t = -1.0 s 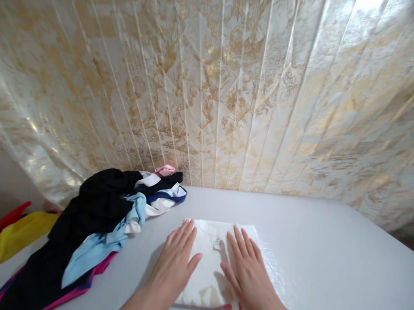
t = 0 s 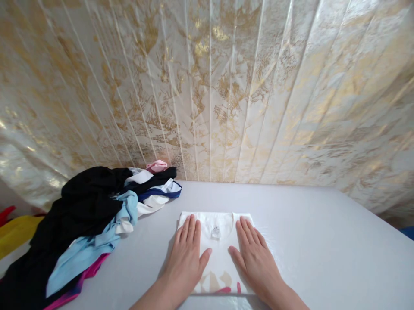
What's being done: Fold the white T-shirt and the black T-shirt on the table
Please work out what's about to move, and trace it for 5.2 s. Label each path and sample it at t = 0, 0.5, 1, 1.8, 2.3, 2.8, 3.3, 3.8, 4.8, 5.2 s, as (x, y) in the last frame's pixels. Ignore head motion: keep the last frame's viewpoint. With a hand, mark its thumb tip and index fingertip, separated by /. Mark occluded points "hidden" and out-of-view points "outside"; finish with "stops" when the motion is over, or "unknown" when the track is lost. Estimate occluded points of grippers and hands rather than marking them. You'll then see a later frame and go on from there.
left hand: (206, 247)/(200, 222) (205, 259)/(205, 230) (208, 263)/(208, 231) (219, 267)/(222, 246) (218, 267)/(221, 250) (177, 221)/(177, 223) (181, 225)/(180, 231) (176, 248)/(169, 261) (177, 257)/(162, 282) (169, 267)/(160, 287)
right hand: (232, 246)/(237, 223) (215, 217)/(214, 217) (214, 215)/(213, 218) (219, 217)/(218, 219) (208, 214)/(202, 213) (189, 215)/(188, 217) (186, 215)/(187, 220) (191, 219)/(183, 213) (187, 218)/(185, 219) (192, 216)/(185, 216)

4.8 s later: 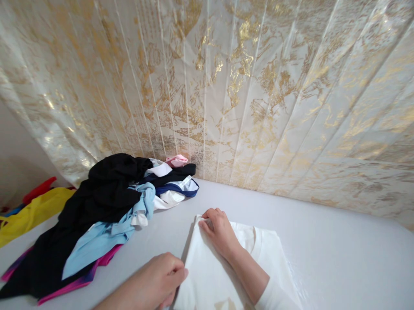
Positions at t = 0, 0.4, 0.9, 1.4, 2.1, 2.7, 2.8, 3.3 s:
left hand: (191, 268)/(172, 294) (181, 277)/(170, 299) (189, 283)/(206, 252) (194, 290)/(206, 254) (176, 297)/(195, 269) (199, 295)/(208, 270) (203, 279)/(209, 245) (211, 261)/(212, 231)
right hand: (203, 223)/(201, 222) (208, 221)/(201, 220) (198, 220)/(195, 220) (197, 221)/(197, 222) (200, 220)/(194, 221) (211, 212)/(201, 211) (223, 215)/(212, 212) (293, 242)/(284, 238)

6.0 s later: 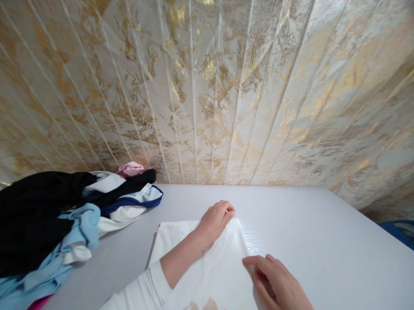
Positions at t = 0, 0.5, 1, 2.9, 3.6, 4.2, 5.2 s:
left hand: (231, 210)/(233, 214) (185, 223)/(185, 226) (174, 215)/(181, 216) (160, 248)/(160, 238) (141, 270)/(152, 253) (164, 267)/(168, 244) (190, 267)/(187, 234)
right hand: (256, 273)/(246, 267) (215, 272)/(209, 244) (209, 275)/(208, 243) (166, 230)/(168, 234) (170, 230)/(164, 228) (191, 218)/(187, 214) (209, 270)/(211, 237)

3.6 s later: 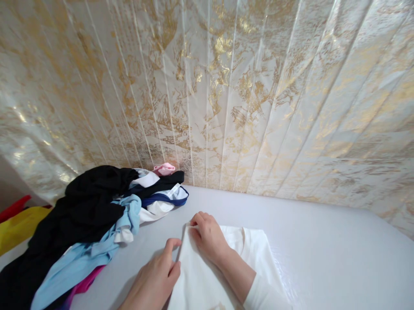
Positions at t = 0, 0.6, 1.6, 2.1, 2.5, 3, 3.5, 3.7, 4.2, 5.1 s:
white T-shirt: (226, 270) (225, 270) (225, 270) (225, 270) (225, 270) (225, 270) (249, 266) (247, 263) stops
left hand: (171, 262)/(180, 248) (192, 263)/(195, 243) (215, 270)/(212, 237) (203, 269)/(208, 239) unknown
right hand: (196, 230)/(191, 227) (220, 221)/(215, 217) (232, 277)/(235, 244) (260, 259)/(256, 236) (273, 275)/(270, 263) (301, 262)/(296, 247) (309, 299)/outside (308, 295)/outside (307, 274)/(313, 293) (304, 282)/(312, 305)

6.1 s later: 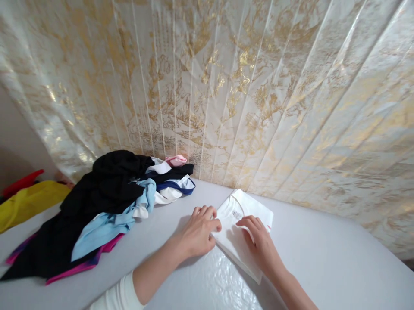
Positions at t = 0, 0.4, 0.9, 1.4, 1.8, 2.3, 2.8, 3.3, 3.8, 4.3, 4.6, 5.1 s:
white T-shirt: (243, 231) (247, 233) (247, 236) (248, 237) (249, 238) (249, 233) (246, 269) (255, 242) (264, 245) (259, 241) (259, 243) (264, 244)
left hand: (209, 237)/(219, 234) (220, 241)/(222, 240) (213, 234)/(216, 239) (210, 231)/(215, 234) (209, 228)/(213, 234) (234, 250)/(230, 250) (217, 241)/(216, 234) (229, 227)/(232, 221) (218, 270)/(224, 266) (220, 265)/(227, 268) (209, 259)/(219, 267) (207, 262)/(214, 261)
right hand: (245, 229)/(237, 228) (243, 261)/(238, 264) (245, 266)/(237, 267) (247, 267)/(237, 265) (247, 265)/(239, 267) (258, 223)/(254, 225) (260, 247)/(245, 250) (255, 245)/(247, 244) (266, 280)/(248, 276) (261, 278)/(246, 268) (262, 280)/(247, 276) (262, 268)/(255, 271)

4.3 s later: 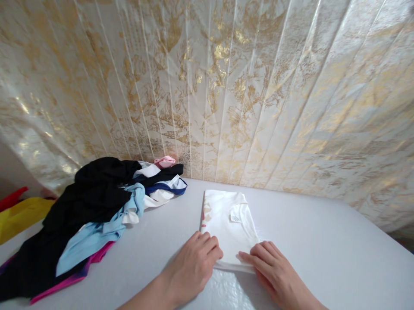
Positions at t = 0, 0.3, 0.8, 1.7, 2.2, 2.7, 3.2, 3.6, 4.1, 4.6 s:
left hand: (214, 259)/(220, 262) (203, 255)/(212, 261) (202, 258)/(209, 256) (202, 258)/(213, 265) (212, 259)/(220, 268) (188, 262)/(196, 260) (192, 259)/(199, 258) (195, 251)/(201, 248) (193, 250)/(201, 242) (191, 252)/(198, 245)
right hand: (255, 267)/(239, 259) (256, 269)/(241, 267) (255, 257)/(248, 261) (254, 262)/(248, 267) (263, 277)/(254, 279) (221, 269)/(212, 265) (212, 252)/(207, 254) (210, 245)/(206, 249) (211, 246)/(204, 249) (213, 257)/(205, 257)

